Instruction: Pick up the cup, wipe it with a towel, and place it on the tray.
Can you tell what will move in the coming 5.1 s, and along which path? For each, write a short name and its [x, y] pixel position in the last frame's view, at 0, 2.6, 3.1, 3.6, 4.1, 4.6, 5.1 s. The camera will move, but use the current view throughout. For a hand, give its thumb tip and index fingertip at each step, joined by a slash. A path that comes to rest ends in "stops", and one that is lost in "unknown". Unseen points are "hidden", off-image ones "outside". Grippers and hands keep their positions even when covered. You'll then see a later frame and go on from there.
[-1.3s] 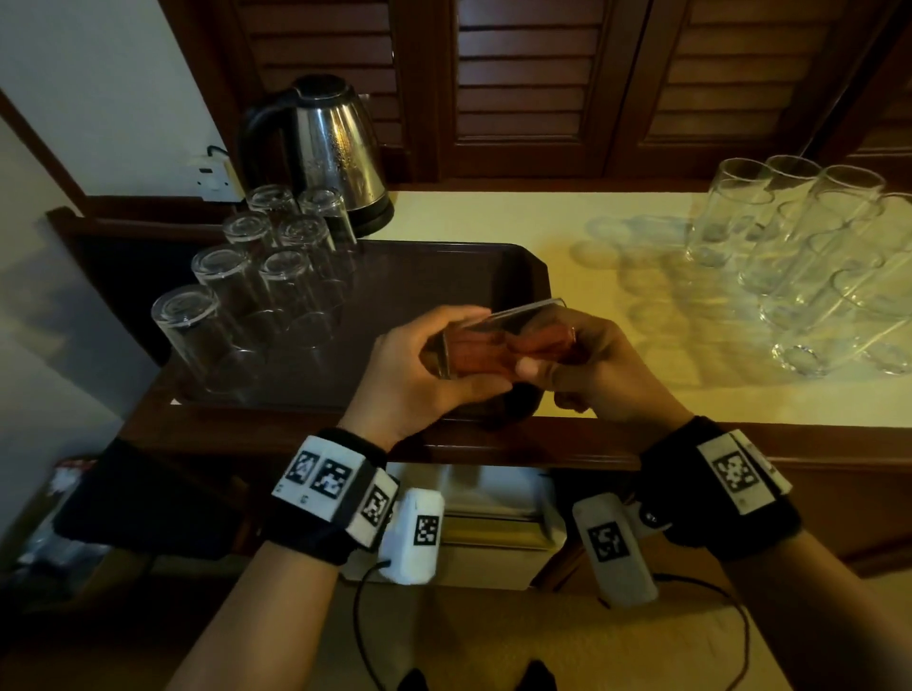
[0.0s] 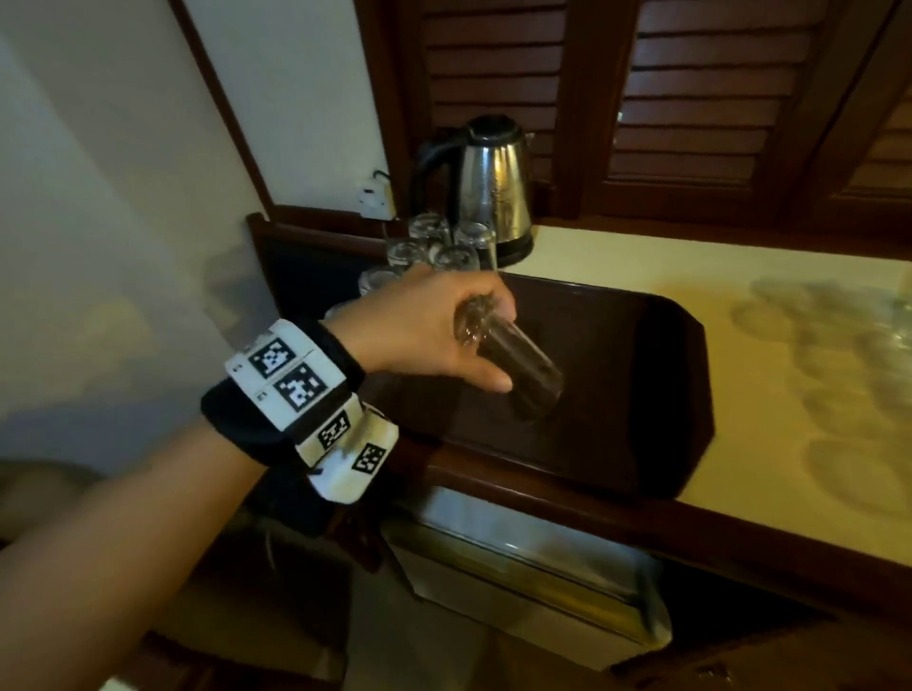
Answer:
clear drinking glass: hidden hidden hidden hidden [671, 346] [682, 349] [686, 357]
orange-red towel: hidden hidden hidden hidden [744, 347] [740, 365] [733, 379]

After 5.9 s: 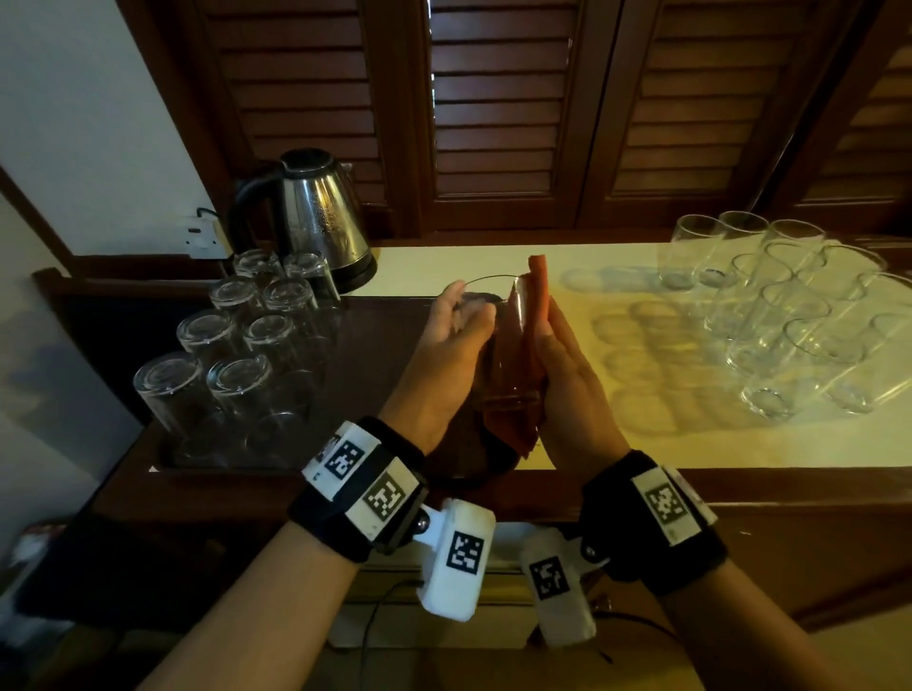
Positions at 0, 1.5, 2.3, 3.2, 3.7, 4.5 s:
orange-red towel: [524, 359] [511, 381] [506, 387] [527, 376] [523, 355] [527, 409]
left hand: [496, 307]/[457, 280] [498, 301]/[496, 314] [489, 318]/[501, 328] [490, 315]/[476, 308] [499, 323]/[500, 316] [477, 294]/[521, 330]
right hand: [533, 320]/[514, 284] [540, 325]/[496, 317] [527, 335]/[488, 320] [541, 328]/[517, 300] [519, 333]/[526, 286] [545, 347]/[483, 348]

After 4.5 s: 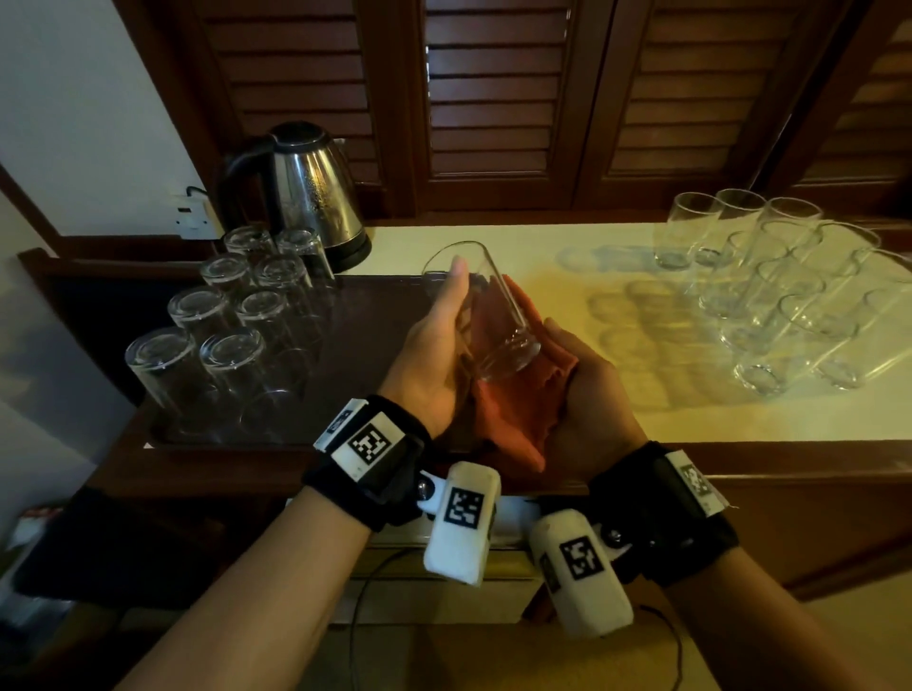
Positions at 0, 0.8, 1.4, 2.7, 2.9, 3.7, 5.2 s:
clear drinking glass: [482, 311] [506, 328] [481, 319] [459, 342] [458, 360] [429, 366] [465, 331]
orange-red towel: [522, 382] [536, 356] [530, 359] [561, 331] [539, 320] [494, 348] [476, 345]
left hand: [472, 264]/[516, 304] [524, 351]/[493, 298] [505, 339]/[468, 293] [497, 319]/[481, 285] [492, 351]/[489, 318] [465, 371]/[476, 334] [477, 380]/[464, 284]
right hand: [540, 319]/[478, 322] [567, 322]/[528, 300] [560, 318]/[528, 291] [567, 352]/[559, 326] [550, 335]/[531, 297] [517, 366]/[485, 338] [489, 379]/[490, 334]

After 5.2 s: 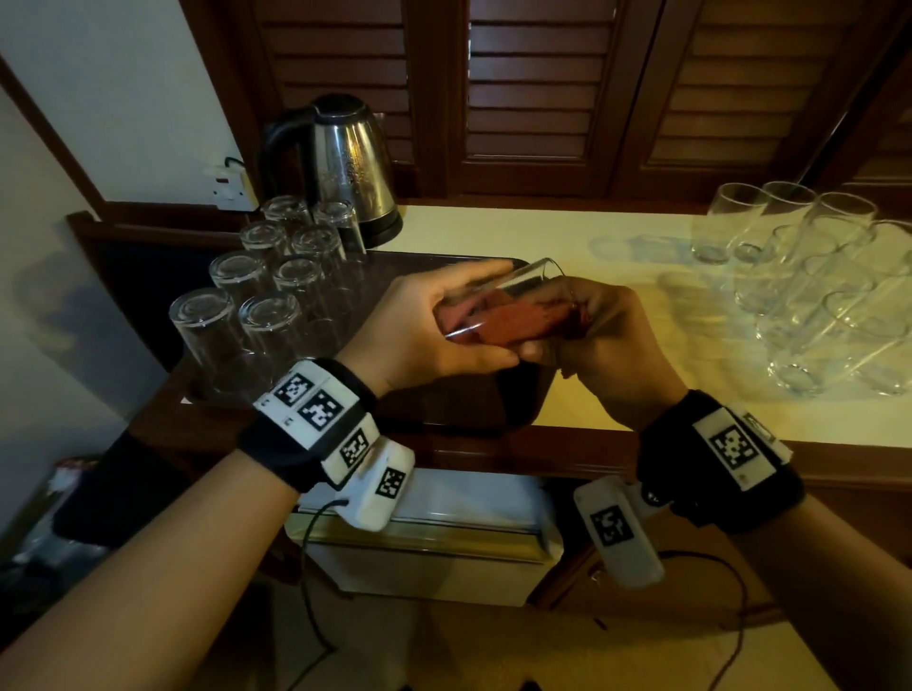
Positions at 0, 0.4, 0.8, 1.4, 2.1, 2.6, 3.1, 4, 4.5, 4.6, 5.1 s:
clear drinking glass: [500, 305] [506, 299] [517, 304] [507, 301] [481, 302] [492, 298] [492, 294] [490, 309] [481, 308] [476, 325] [470, 334]
orange-red towel: [510, 319] [517, 311] [523, 320] [510, 313] [501, 314] [507, 310] [506, 305] [493, 314] [494, 316] [480, 330] [470, 338]
left hand: [510, 353]/[501, 259] [511, 344]/[507, 260] [521, 350]/[508, 256] [511, 345]/[498, 261] [486, 325]/[475, 306] [486, 294]/[482, 288] [489, 307]/[484, 278] [498, 327]/[500, 293] [482, 321]/[469, 288] [477, 369]/[470, 283] [473, 373]/[462, 286]
right hand: [520, 355]/[526, 308] [529, 346]/[534, 291] [522, 342]/[537, 306] [527, 321]/[525, 300] [496, 335]/[497, 292] [507, 344]/[516, 301] [510, 339]/[511, 296] [509, 326]/[517, 312] [495, 349]/[505, 319] [495, 345]/[504, 329] [496, 347]/[488, 329]

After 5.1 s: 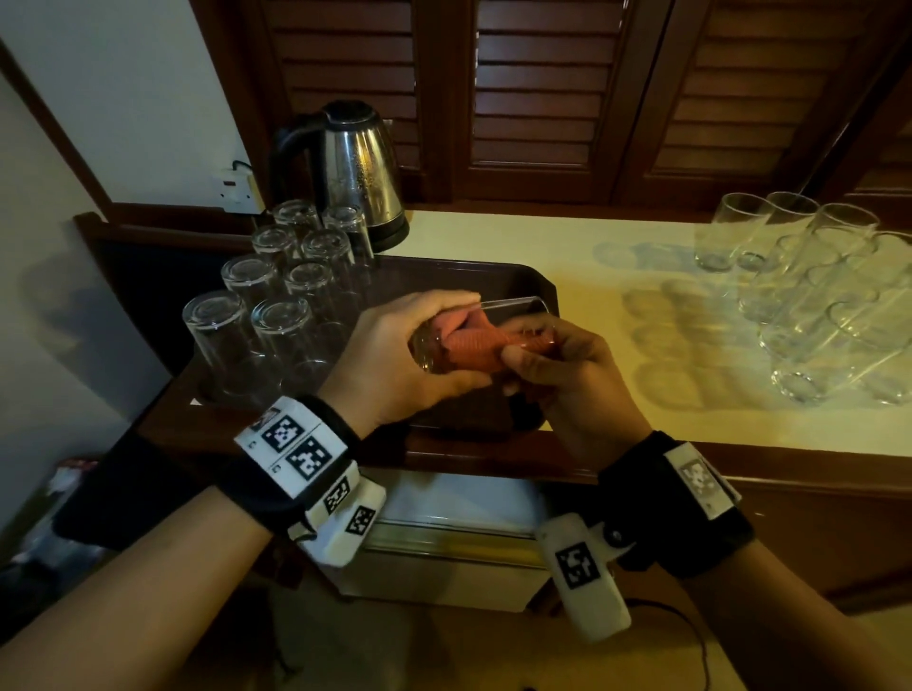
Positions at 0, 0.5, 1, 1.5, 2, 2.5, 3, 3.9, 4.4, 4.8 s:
clear drinking glass: [482, 339] [488, 317] [501, 314] hidden hidden hidden hidden [395, 245] stops
orange-red towel: [482, 343] [492, 320] [510, 316] hidden hidden hidden hidden hidden hidden hidden
left hand: [484, 378]/[474, 292] [495, 370]/[480, 276] [506, 345]/[493, 271] unknown
right hand: [508, 352]/[499, 334] [521, 331]/[507, 305] [527, 332]/[514, 306] unknown

